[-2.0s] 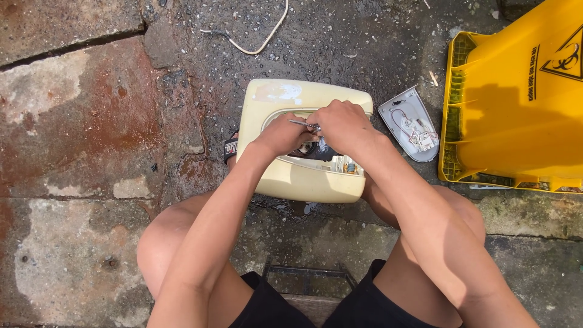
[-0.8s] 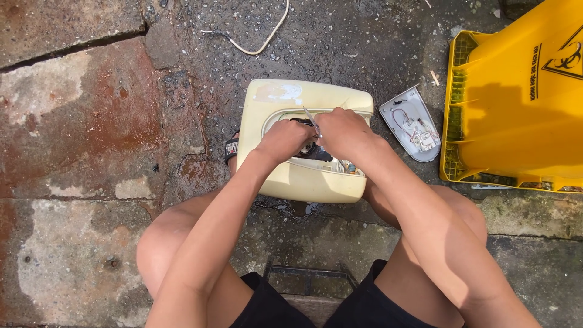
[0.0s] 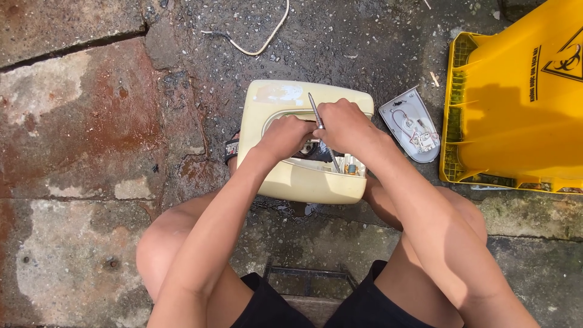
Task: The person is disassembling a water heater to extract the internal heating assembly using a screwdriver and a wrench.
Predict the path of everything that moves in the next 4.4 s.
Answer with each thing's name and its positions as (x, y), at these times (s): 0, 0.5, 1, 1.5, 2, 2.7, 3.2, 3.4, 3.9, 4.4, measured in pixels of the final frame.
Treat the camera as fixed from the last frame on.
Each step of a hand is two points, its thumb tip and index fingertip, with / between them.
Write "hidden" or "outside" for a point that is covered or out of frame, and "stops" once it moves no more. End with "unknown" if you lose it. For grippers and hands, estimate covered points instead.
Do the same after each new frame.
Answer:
metal screwdriver shaft: (322, 131) (327, 132) (325, 135) (306, 109) (321, 134) (310, 109) (321, 135) (324, 138) (322, 139) (309, 105)
right hand: (320, 132)/(325, 122) (325, 133)/(331, 126) (322, 135)/(327, 127) (322, 126)/(320, 116) (319, 135)/(324, 124) (321, 127)/(319, 115) (320, 135)/(325, 125) (323, 136)/(330, 129) (320, 138)/(326, 134) (320, 122)/(318, 111)

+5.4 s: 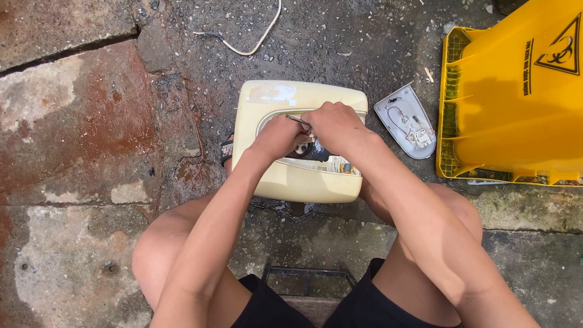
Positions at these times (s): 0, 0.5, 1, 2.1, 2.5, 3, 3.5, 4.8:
metal screwdriver shaft: (301, 121) (315, 128) (318, 134) (318, 134) (320, 135) (298, 123) (315, 132) (302, 122)

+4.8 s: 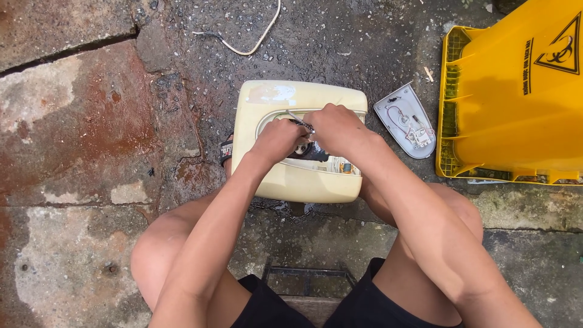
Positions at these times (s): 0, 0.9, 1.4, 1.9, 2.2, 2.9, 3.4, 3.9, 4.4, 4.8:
metal screwdriver shaft: (302, 122) (315, 139) (304, 111) (318, 137) (301, 126) (315, 137) (315, 126) (318, 138) (302, 116) (315, 139)
right hand: (317, 137)/(316, 129) (314, 138)/(317, 136) (315, 126)/(310, 113) (316, 136)/(320, 131) (323, 133)/(316, 130) (314, 135)/(317, 129) (314, 129)/(314, 119) (316, 136)/(320, 130) (319, 129)/(317, 120) (313, 138)/(318, 133)

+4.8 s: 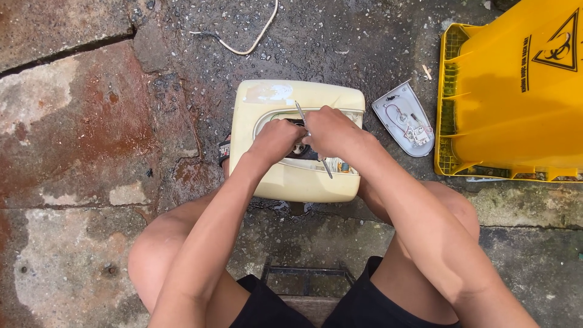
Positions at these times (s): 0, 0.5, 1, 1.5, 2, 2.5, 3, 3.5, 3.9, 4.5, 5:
metal screwdriver shaft: (312, 138) (302, 108) (296, 125) (312, 133) (301, 113) (318, 138) (321, 141) (325, 143) (310, 136) (298, 115) (318, 138)
metal ring wrench: (307, 134) (308, 119) (303, 128) (307, 127) (304, 120) (311, 130) (312, 132) (313, 133) (301, 130) (302, 120) (310, 127)
left hand: (298, 138)/(296, 141) (300, 133)/(298, 135) (302, 137)/(299, 139) (298, 136)/(298, 139) (299, 134)/(296, 136) (300, 138)/(302, 138) (300, 137)/(305, 137) (296, 137)/(309, 132) (293, 139)/(293, 141) (296, 133)/(298, 132) (298, 137)/(306, 134)
right hand: (311, 137)/(315, 133) (313, 124)/(312, 113) (318, 131)/(313, 126) (311, 133)/(315, 124) (309, 127)/(310, 118) (315, 137)/(318, 132) (316, 139)/(324, 144) (317, 142)/(326, 146) (309, 131)/(313, 136) (304, 130)/(303, 118) (314, 132)/(315, 120)

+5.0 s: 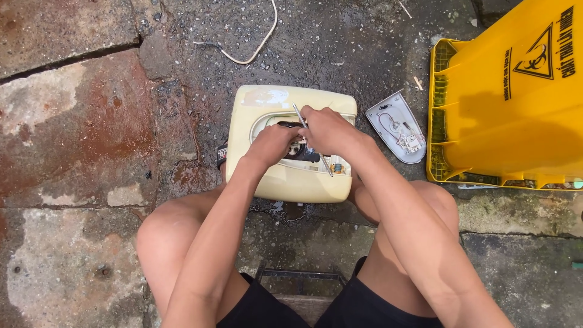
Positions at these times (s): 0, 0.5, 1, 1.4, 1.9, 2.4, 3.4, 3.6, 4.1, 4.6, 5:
metal screwdriver shaft: (311, 137) (311, 140) (290, 130) (304, 135) (293, 125) (306, 136) (307, 135) (308, 141) (304, 126) (308, 146) (306, 125)
right hand: (307, 131)/(308, 121) (310, 135)/(307, 124) (310, 135)/(301, 131) (304, 134)/(301, 126) (308, 137)/(303, 133) (306, 133)/(304, 124) (305, 130)/(303, 121) (307, 134)/(306, 126) (307, 129)/(300, 120) (308, 136)/(306, 133) (307, 126)/(303, 116)

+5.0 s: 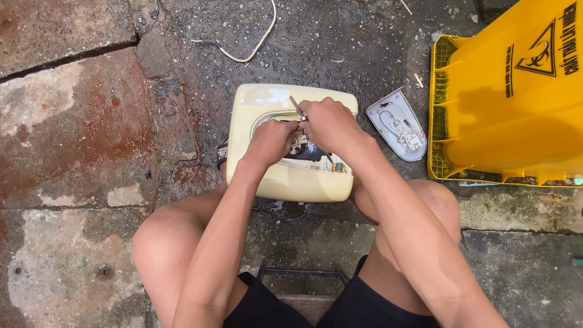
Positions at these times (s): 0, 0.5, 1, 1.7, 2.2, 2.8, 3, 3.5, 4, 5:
metal screwdriver shaft: (307, 124) (314, 142) (298, 130) (311, 144) (306, 128) (314, 151) (298, 128) (313, 125) (332, 77) (300, 124)
metal ring wrench: (302, 118) (304, 130) (302, 133) (303, 130) (300, 119) (304, 136) (302, 132) (306, 111) (253, 67) (283, 121)
left hand: (293, 132)/(295, 134) (292, 137)/(296, 141) (294, 139)/(294, 141) (293, 139)/(296, 142) (291, 130)/(292, 133) (293, 140)/(297, 143) (295, 140)/(300, 138) (292, 126)/(295, 128) (258, 80)/(262, 84) (280, 132)/(283, 130)
right hand: (309, 125)/(304, 115) (312, 133)/(313, 129) (316, 137)/(308, 133) (309, 133)/(310, 129) (306, 125)/(304, 117) (310, 139)/(313, 138) (318, 136)/(311, 131) (306, 117)/(300, 105) (333, 84)/(320, 90) (297, 141)/(300, 142)

